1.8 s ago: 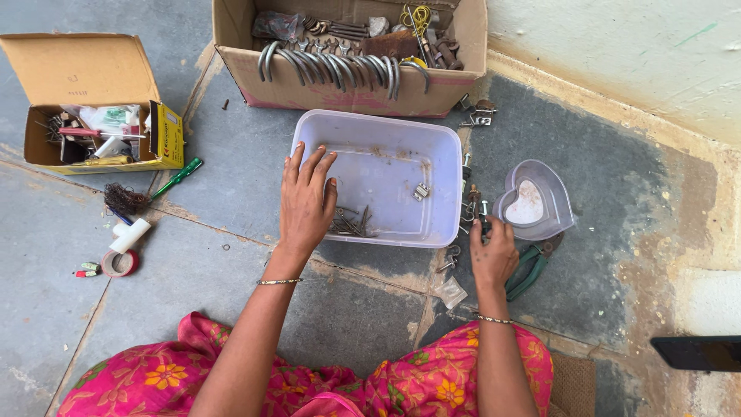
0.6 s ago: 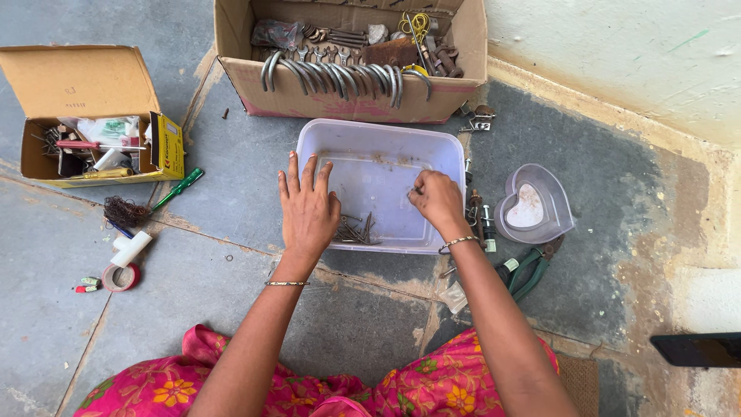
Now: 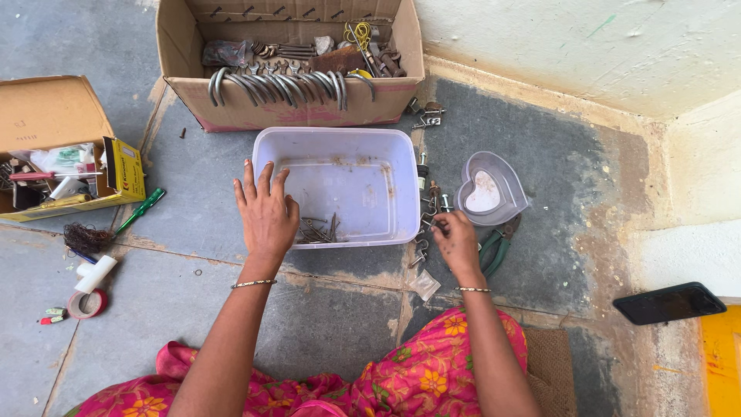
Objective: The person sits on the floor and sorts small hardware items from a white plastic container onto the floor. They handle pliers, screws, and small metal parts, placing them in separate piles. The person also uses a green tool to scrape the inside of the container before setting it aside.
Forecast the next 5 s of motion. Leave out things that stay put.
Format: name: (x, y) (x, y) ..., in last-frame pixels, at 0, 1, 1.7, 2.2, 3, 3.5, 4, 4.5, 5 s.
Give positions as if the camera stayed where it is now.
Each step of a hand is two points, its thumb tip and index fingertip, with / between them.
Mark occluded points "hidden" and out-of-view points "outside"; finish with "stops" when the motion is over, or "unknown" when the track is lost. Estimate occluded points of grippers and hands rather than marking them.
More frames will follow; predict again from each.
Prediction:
bunch of long nails: (317, 231) (317, 231) (314, 233) (307, 224) (316, 229) (316, 228) (317, 229) (322, 226) (324, 195)
left hand: (287, 199)/(283, 170) (264, 199)/(271, 164) (265, 199)/(268, 160) (267, 200)/(270, 161) stops
right hand: (433, 228)/(437, 217) (341, 221)/(327, 200) (335, 234)/(303, 223) (329, 242)/(299, 242) (333, 240)/(304, 216) (334, 240)/(308, 214) (329, 220)/(326, 219) (335, 215)/(332, 212) (330, 201)/(333, 198)

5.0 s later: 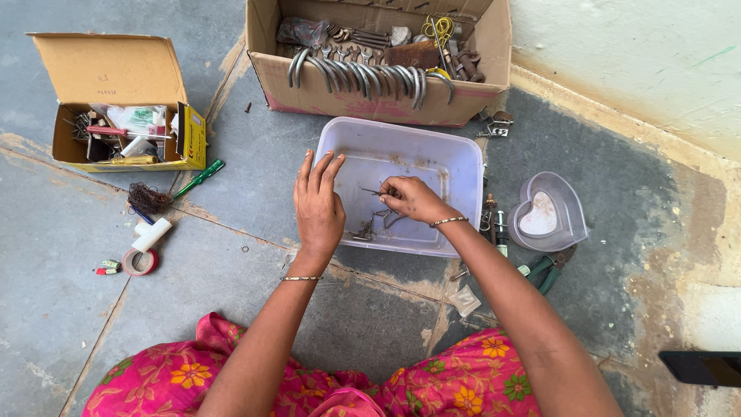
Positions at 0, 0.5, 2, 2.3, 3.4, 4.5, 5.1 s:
bunch of long nails: (376, 192) (423, 243) (432, 272) stops
bent rusty nails: hidden (393, 226) (393, 226) (387, 220) (391, 219) (433, 264) hidden
left hand: (325, 192)/(340, 157) (326, 201)/(336, 168) (338, 205)/(341, 170) (344, 205)/(347, 163) (347, 203)/(348, 163) (337, 202)/(342, 166) (338, 203)/(344, 164)
right hand: (381, 199)/(384, 197) (429, 256)/(424, 252) (447, 222)/(436, 218) (400, 227)/(380, 207) (401, 227)/(400, 218) (435, 279)/(440, 273) (421, 235)/(420, 231)

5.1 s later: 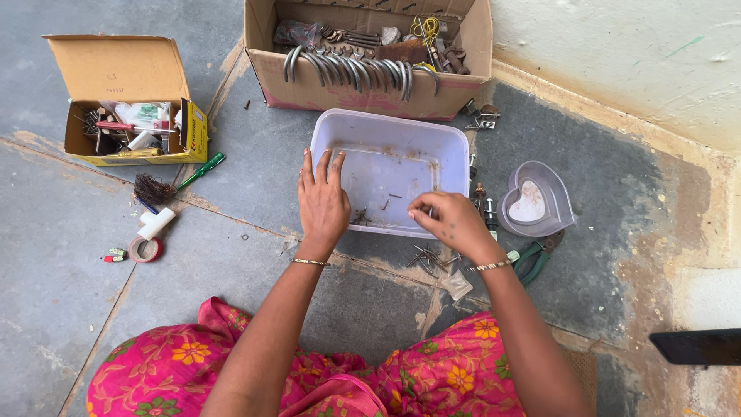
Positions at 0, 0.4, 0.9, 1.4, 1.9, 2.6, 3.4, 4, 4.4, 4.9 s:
silver nail with small screws: hidden hidden hidden (371, 220) (375, 207) (434, 252) hidden hidden hidden hidden
right hand: (412, 219)/(412, 216) (375, 215)/(354, 205) (370, 225)/(349, 226) (374, 220)/(372, 216) (379, 207)/(379, 200) (442, 255)/(442, 248) (485, 222)/(488, 209) (386, 216)/(404, 196) (384, 229)/(390, 197) (386, 215)/(386, 209)

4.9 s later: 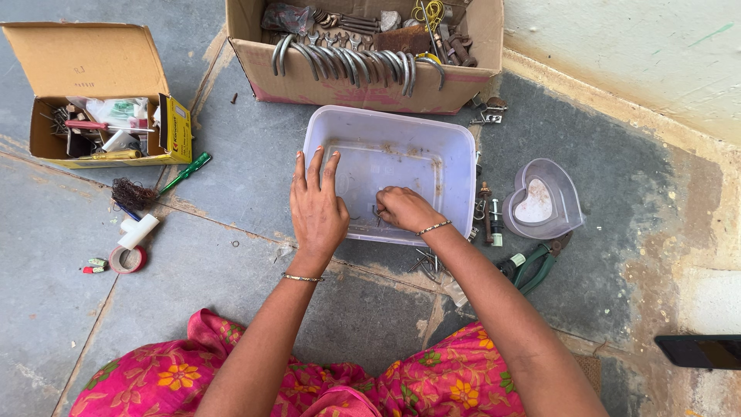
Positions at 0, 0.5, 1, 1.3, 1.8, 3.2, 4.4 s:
pinch of small dark nails: (379, 211) (386, 204) (449, 256) (436, 264) hidden hidden hidden
few small rusty screws: hidden (375, 216) (375, 216) (375, 216) (375, 216) (371, 212) (446, 260)
right hand: (384, 216)/(384, 209) (390, 210)/(392, 204) (447, 257)/(448, 251) (437, 270)/(439, 259) (465, 223)/(463, 227) (380, 219)/(381, 216) (445, 261)/(447, 253)

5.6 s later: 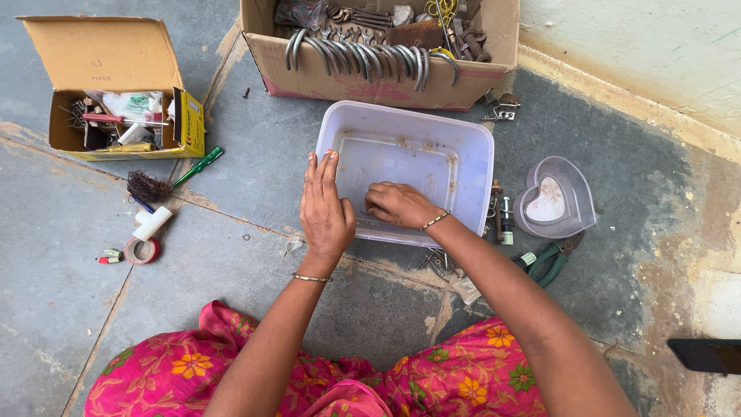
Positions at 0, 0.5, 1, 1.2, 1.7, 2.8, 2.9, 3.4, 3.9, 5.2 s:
green screwdriver: (198, 166) (198, 166) (198, 166) (198, 166) (198, 166) (198, 166) (198, 166) (198, 166) (197, 168) (440, 163)
small bent nail: (367, 211) (361, 212) (432, 210) (460, 269) (468, 276) hidden hidden hidden hidden hidden
left hand: (335, 201)/(332, 154) (334, 201)/(331, 153) (334, 197)/(333, 150) (332, 195)/(331, 152) (338, 206)/(328, 168) (324, 183)/(294, 147) (317, 181)/(286, 148) (227, 196)/(206, 177) (189, 191)/(185, 175) (356, 185)/(335, 137)
right hand: (374, 213)/(375, 208) (369, 216)/(371, 213) (433, 214)/(439, 208) (460, 269)/(464, 261) (468, 270)/(474, 264) (425, 206)/(423, 198) (414, 204)/(413, 196) (322, 260)/(322, 254) (339, 265)/(331, 252) (437, 172)/(442, 173)

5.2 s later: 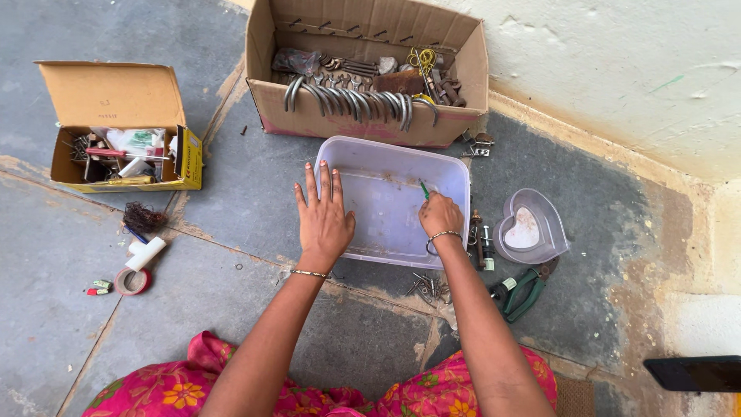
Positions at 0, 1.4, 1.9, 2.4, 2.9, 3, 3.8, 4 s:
green screwdriver: (428, 195) (381, 186) (410, 187) (388, 183) (429, 184) (428, 188) (413, 217) (376, 257)
left hand: (351, 215)/(332, 169) (341, 221)/(335, 172) (342, 221)/(338, 170) (339, 223)/(335, 174) (336, 219)/(325, 172) (339, 219)/(325, 173) (331, 208)/(319, 174) (350, 248)/(349, 238)
right hand: (426, 203)/(430, 204) (389, 196)/(386, 189) (409, 194)/(413, 191) (389, 187)/(395, 187) (428, 193)/(428, 190) (431, 203)/(431, 203) (421, 228)/(409, 235) (384, 267)/(369, 267)

